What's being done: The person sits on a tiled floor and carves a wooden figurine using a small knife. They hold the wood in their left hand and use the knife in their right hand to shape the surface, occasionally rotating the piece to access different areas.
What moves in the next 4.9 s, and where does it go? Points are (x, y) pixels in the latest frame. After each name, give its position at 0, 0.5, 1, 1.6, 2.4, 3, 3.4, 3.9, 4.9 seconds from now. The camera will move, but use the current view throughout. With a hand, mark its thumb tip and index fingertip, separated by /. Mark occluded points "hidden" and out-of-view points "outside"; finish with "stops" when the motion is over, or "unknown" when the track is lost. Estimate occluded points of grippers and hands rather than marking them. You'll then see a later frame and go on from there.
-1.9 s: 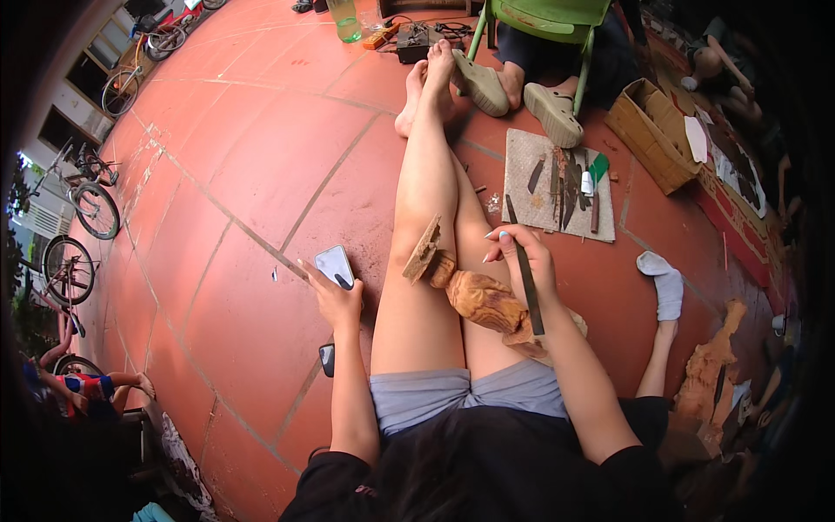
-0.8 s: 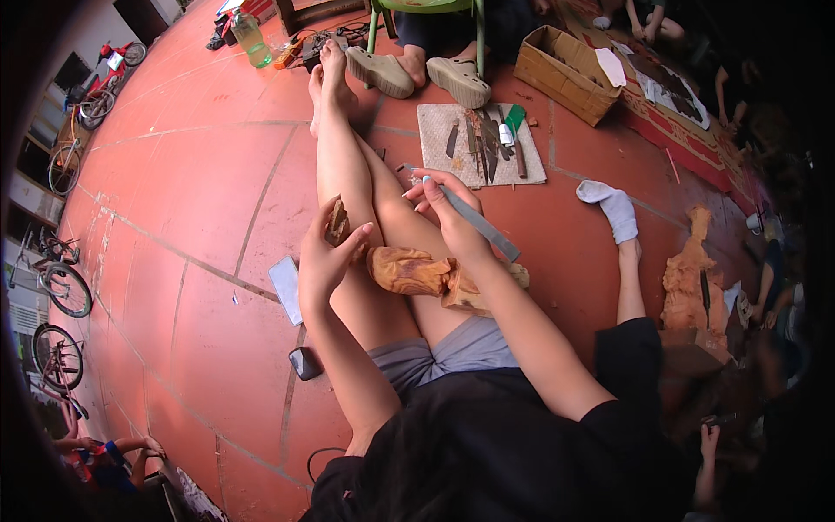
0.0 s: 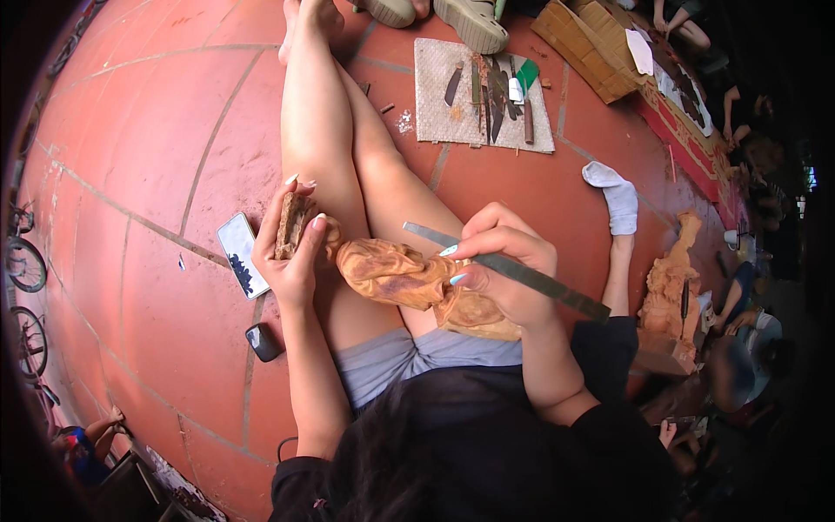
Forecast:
flat metal carving knife: (506, 268) (501, 289) (497, 292) (494, 269) (453, 186) (474, 169) (427, 169) (415, 171) (430, 179)
right hand: (456, 272)/(452, 251) (440, 263)/(442, 284) (428, 272)/(447, 285) (432, 272)/(428, 250) (395, 263)/(400, 259) (406, 232)/(410, 234) (402, 240)/(401, 249) (399, 232)/(396, 237) (404, 226)/(400, 234)

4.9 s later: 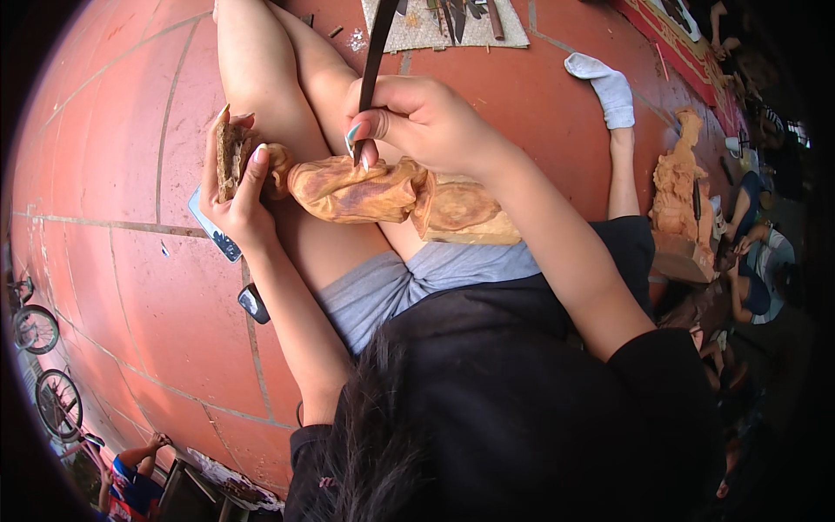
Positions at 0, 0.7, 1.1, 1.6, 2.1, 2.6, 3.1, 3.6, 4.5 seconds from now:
flat metal carving knife: (372, 65) (393, 70) (410, 71) (397, 72) (368, 65) (378, 83) (350, 68) (353, 63) (341, 59)
right hand: (353, 124)/(350, 134) (358, 115)/(361, 129) (342, 118)/(369, 134) (335, 137)/(358, 139) (338, 137)/(352, 143) (314, 154)/(326, 155) (315, 148)/(349, 140) (318, 136)/(354, 137) (308, 146)/(340, 138)

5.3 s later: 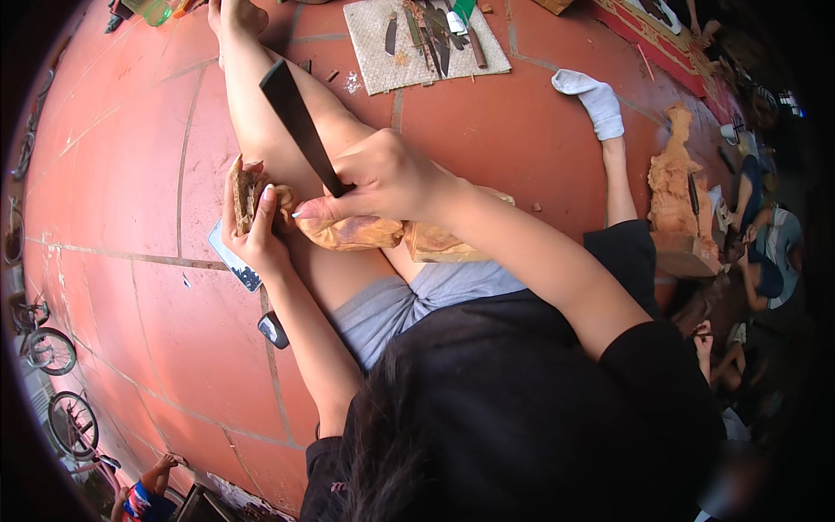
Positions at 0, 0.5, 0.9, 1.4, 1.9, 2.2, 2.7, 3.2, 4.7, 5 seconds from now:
carved wooden figurine: (363, 230) (362, 208) (356, 216) (365, 188) (369, 189) (372, 180) (368, 187) (369, 188) (383, 207) (376, 211)
flat metal carving knife: (311, 144) (368, 130) (388, 95) (414, 109) (453, 159) (454, 161) (442, 174) (449, 228) (480, 228) (474, 215)
left hand: (270, 187)/(241, 162) (278, 176)/(236, 159) (361, 229)/(367, 216) (342, 177)/(355, 159) (353, 184)/(377, 170) (350, 181)/(377, 159) (329, 188)/(363, 158) (339, 187)/(366, 158) (341, 232)/(370, 181) (334, 211)/(366, 175)
right hand: (313, 223)/(351, 203) (323, 164)/(344, 149) (334, 123)/(336, 149) (358, 117)/(344, 157) (406, 157)/(385, 176) (404, 158)/(392, 174) (380, 191)/(377, 189) (380, 206)/(374, 175) (438, 234)/(428, 215) (426, 214)/(406, 211)

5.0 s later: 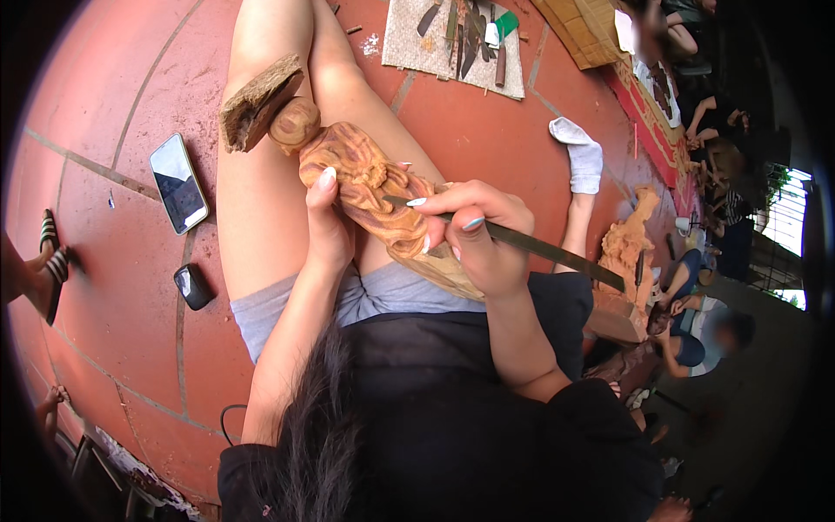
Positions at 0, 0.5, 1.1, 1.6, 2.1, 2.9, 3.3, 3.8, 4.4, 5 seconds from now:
flat metal carving knife: (509, 236) (478, 237) (482, 224) (495, 230) (496, 227) (484, 228) (487, 233) (499, 212) (477, 224) (500, 225)
left hand: (327, 173)/(366, 146) (315, 165)/(355, 141) (305, 159)/(354, 138) (309, 166)/(350, 139) (304, 163)/(350, 139) (309, 156)/(353, 134) (312, 156)/(351, 133) (311, 154)/(348, 130) (314, 158)/(347, 132) (312, 161)/(345, 131)
right hand: (469, 219)/(421, 204) (389, 203)/(396, 206) (408, 177)/(386, 187) (408, 182)/(390, 192) (405, 178)/(387, 194) (390, 185)/(391, 188) (392, 192)/(400, 198) (397, 188)/(396, 194) (412, 172)/(398, 193) (422, 164)/(403, 195)

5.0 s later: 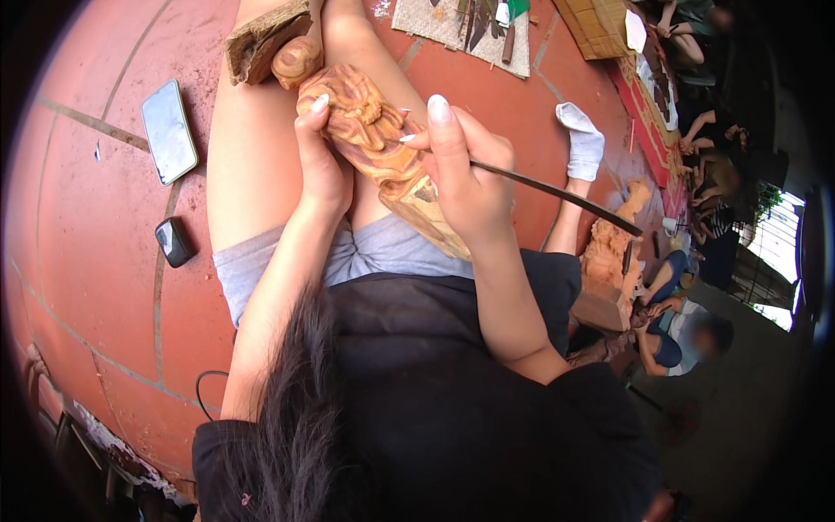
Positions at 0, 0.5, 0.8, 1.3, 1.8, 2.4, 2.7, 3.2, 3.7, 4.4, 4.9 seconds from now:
flat metal carving knife: (515, 177) (517, 172) (520, 160) (524, 182) (523, 163) (526, 160) (528, 156) (513, 196) (527, 196) (513, 211) (517, 204)
left hand: (321, 99)/(355, 77) (322, 96)/(357, 75) (322, 94)/(352, 77) (309, 108)/(370, 87) (315, 107)/(363, 82) (312, 105)/(355, 79) (314, 103)/(357, 78) (315, 105)/(365, 83) (319, 106)/(365, 85) (314, 106)/(358, 80) (313, 106)/(363, 85)
right hand: (444, 105)/(415, 141) (449, 103)/(417, 141) (458, 94)/(440, 129) (426, 125)/(429, 149) (425, 107)/(433, 141) (436, 97)/(418, 131) (429, 99)/(431, 139) (420, 126)/(423, 138) (448, 124)/(430, 147) (441, 130)/(438, 153) (442, 130)/(429, 144)

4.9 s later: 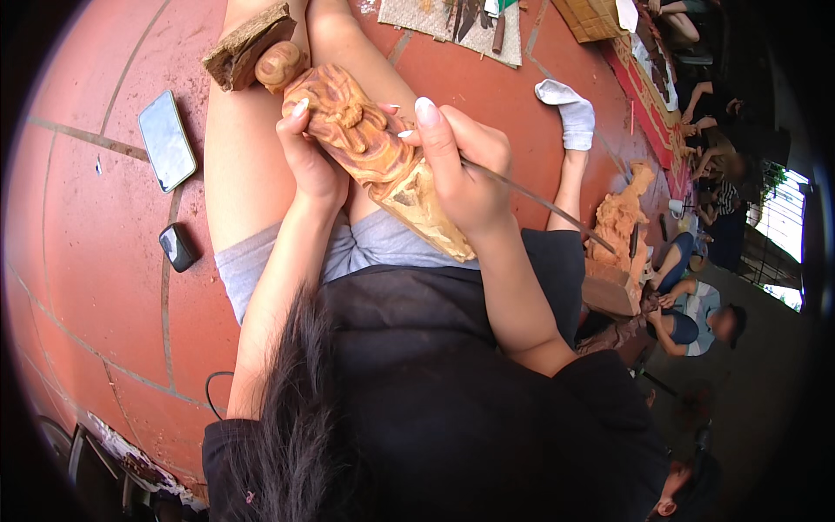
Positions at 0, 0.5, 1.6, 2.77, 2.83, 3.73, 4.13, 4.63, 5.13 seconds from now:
flat metal carving knife: (506, 181) (505, 172) (521, 164) (519, 157) (520, 159) (527, 171) (518, 179) (530, 156) (545, 143)
left hand: (299, 102)/(348, 79) (297, 99)/(348, 78) (302, 99)/(347, 75) (303, 100)/(346, 74) (303, 99)/(345, 73) (302, 100)/(342, 72) (302, 100)/(344, 71) (298, 98)/(345, 76) (306, 88)/(384, 79)
right hand: (423, 113)/(413, 129) (424, 102)/(417, 128) (431, 100)/(414, 131) (421, 106)/(427, 134) (417, 107)/(427, 135) (419, 117)/(420, 145) (431, 107)/(419, 137) (463, 92)/(423, 143) (512, 86)/(473, 90)

